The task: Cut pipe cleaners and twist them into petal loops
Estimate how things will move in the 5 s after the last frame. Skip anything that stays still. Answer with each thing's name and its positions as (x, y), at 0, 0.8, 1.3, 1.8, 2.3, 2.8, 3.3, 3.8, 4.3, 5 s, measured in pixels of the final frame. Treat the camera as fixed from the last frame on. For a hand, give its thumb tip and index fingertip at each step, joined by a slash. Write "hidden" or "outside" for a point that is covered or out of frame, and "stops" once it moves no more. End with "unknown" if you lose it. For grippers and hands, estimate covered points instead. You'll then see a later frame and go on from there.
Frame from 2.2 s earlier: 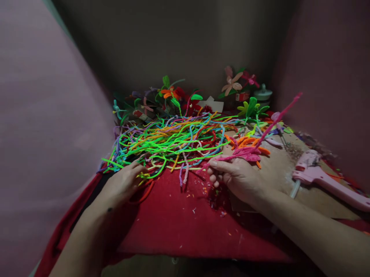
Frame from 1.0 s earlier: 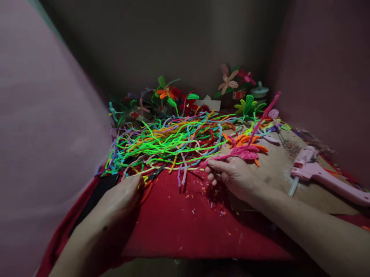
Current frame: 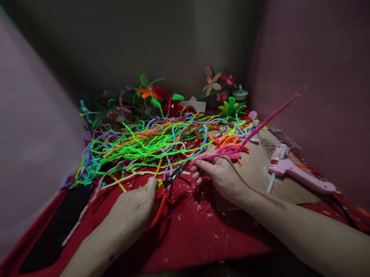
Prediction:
scissors with red and yellow handles: (164, 187) (168, 187) (170, 188) (165, 186) (167, 190) (168, 189) (169, 191) (171, 178) (174, 162) (170, 162)
hot pink pipe cleaner: (244, 142) (236, 141) (230, 139) (234, 140) (240, 139) (233, 139) (234, 137) (225, 141) (205, 141) (199, 153)
left hand: (150, 197)/(155, 197) (160, 196)/(161, 197) (158, 198)/(163, 196) (154, 197)/(160, 191) (157, 197)/(162, 192) (159, 194)/(162, 196) (160, 196)/(163, 195) unknown
right hand: (194, 159)/(192, 165) (192, 164)/(192, 170) (192, 165)/(191, 172) (192, 164)/(191, 171) (191, 166)/(192, 171) (190, 168)/(190, 175) (189, 168)/(191, 174) (190, 169)/(191, 176) (190, 171)/(191, 172) (189, 170)/(192, 173)

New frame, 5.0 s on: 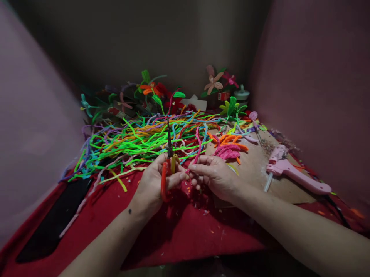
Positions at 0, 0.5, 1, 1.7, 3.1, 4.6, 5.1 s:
scissors with red and yellow handles: (169, 158) (166, 156) (178, 168) (179, 171) (173, 166) (173, 172) (170, 173)
hot pink pipe cleaner: (198, 150) (200, 153) (221, 138) (222, 140) (219, 133) (224, 132) (220, 139)
left hand: (190, 173)/(180, 167) (187, 171)/(177, 164) (167, 180)/(171, 172) (170, 180)/(170, 176) (185, 183)/(172, 172) (178, 188)/(171, 180) (176, 184)/(167, 178)
right hand: (188, 167)/(191, 170) (189, 167)/(191, 173) (199, 150)/(199, 155) (197, 153)/(194, 155) (205, 141)/(204, 145) (228, 120)/(221, 119) (232, 117)/(225, 119)

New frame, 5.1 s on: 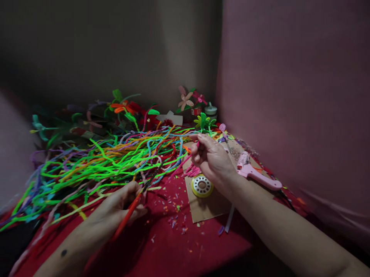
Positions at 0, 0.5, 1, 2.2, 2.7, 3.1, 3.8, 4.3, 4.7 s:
scissors with red and yellow handles: (139, 197) (137, 192) (93, 209) (86, 219) stops
hot pink pipe cleaner: (191, 154) (183, 156) (179, 159) (157, 169) (147, 171) (151, 172) (151, 173) (153, 173) (158, 173)
left hand: (150, 207)/(141, 202) (152, 208)/(140, 201) (113, 205)/(108, 205) (165, 180)/(164, 184) (159, 179)/(154, 178) (161, 180)/(159, 180) (162, 178)/(158, 190) (160, 176)/(163, 174) (165, 179)/(167, 180)
right hand: (199, 134)/(193, 136) (169, 168)/(170, 171) (174, 167)/(170, 168) (167, 195)/(167, 203) (165, 190)/(167, 189) (163, 190)/(167, 187) (159, 194)/(164, 197) (160, 189)/(161, 196) (163, 186)/(165, 193)

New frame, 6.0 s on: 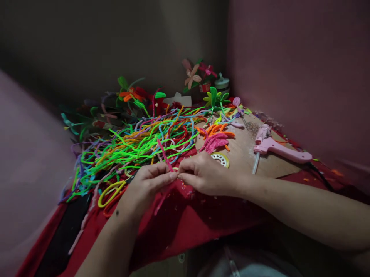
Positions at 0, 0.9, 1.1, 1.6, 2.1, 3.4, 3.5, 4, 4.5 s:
hot pink pipe cleaner: (170, 167) (172, 160) (168, 158) (168, 158) (174, 169) (176, 167) (177, 167) (181, 178) (187, 162)
left hand: (179, 175)/(174, 182) (177, 171)/(176, 177) (170, 164)/(168, 171) (170, 164)/(169, 170) (175, 170)/(172, 177) (177, 165)/(176, 167) (177, 165)/(177, 164) (176, 163)/(177, 167) (180, 170)/(183, 166)
right hand: (180, 175)/(185, 183) (181, 173)/(182, 182) (176, 170)/(175, 175) (179, 167)/(177, 172) (178, 167)/(180, 172) (176, 173)/(177, 181) (176, 173)/(176, 181) (176, 178)/(177, 182) (183, 158)/(184, 160)

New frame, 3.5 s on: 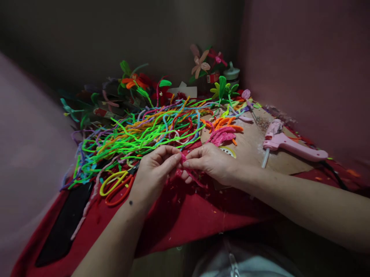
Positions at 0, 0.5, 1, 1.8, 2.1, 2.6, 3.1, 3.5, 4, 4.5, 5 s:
hot pink pipe cleaner: (183, 159) (187, 170) (194, 154) (188, 149) (188, 153) (187, 153) (189, 152) (187, 152) (188, 153) (187, 151) (192, 153)
left hand: (184, 156)/(183, 156) (182, 155)/(182, 159) (187, 162)/(190, 158) (185, 166)/(195, 163) (183, 168)/(190, 166) (184, 165)/(187, 167) (186, 171)/(193, 167) (185, 160)/(178, 151) (190, 164)/(187, 163) stops
right hand: (181, 165)/(182, 173) (182, 170)/(183, 175) (189, 150)/(191, 152) (189, 157)/(193, 158) (189, 159)/(192, 158) (188, 161)/(194, 159) (189, 162)/(195, 165) (187, 158)/(191, 162) (188, 161)/(190, 165) (187, 157)/(190, 161) (188, 156)/(191, 157)

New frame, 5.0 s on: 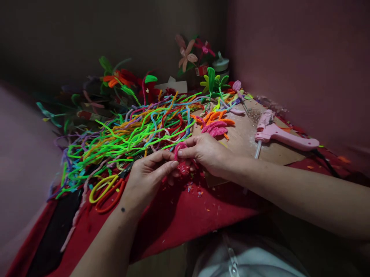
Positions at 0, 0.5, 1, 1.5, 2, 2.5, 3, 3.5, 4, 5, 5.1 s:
hot pink pipe cleaner: (180, 152) (181, 152) (180, 149) (180, 152) (180, 149) (173, 147) (170, 145) (172, 150) (174, 147) (173, 157) (174, 157)
left hand: (181, 163)/(178, 162) (182, 162)/(177, 161) (185, 161)/(180, 160) (183, 166)/(179, 165) (181, 160)/(181, 166) (171, 155)/(171, 158) (171, 155)/(170, 159) (173, 157)/(171, 162) (176, 158)/(177, 160) (171, 155)/(172, 160) (171, 154)/(174, 156)
right hand: (176, 155)/(179, 157) (177, 156)/(181, 159) (176, 151)/(180, 154) (175, 151)/(178, 154) (176, 152)/(181, 156) (175, 157)/(181, 158) (172, 150)/(176, 151) (174, 156)/(175, 159) (170, 152)/(174, 153) stops

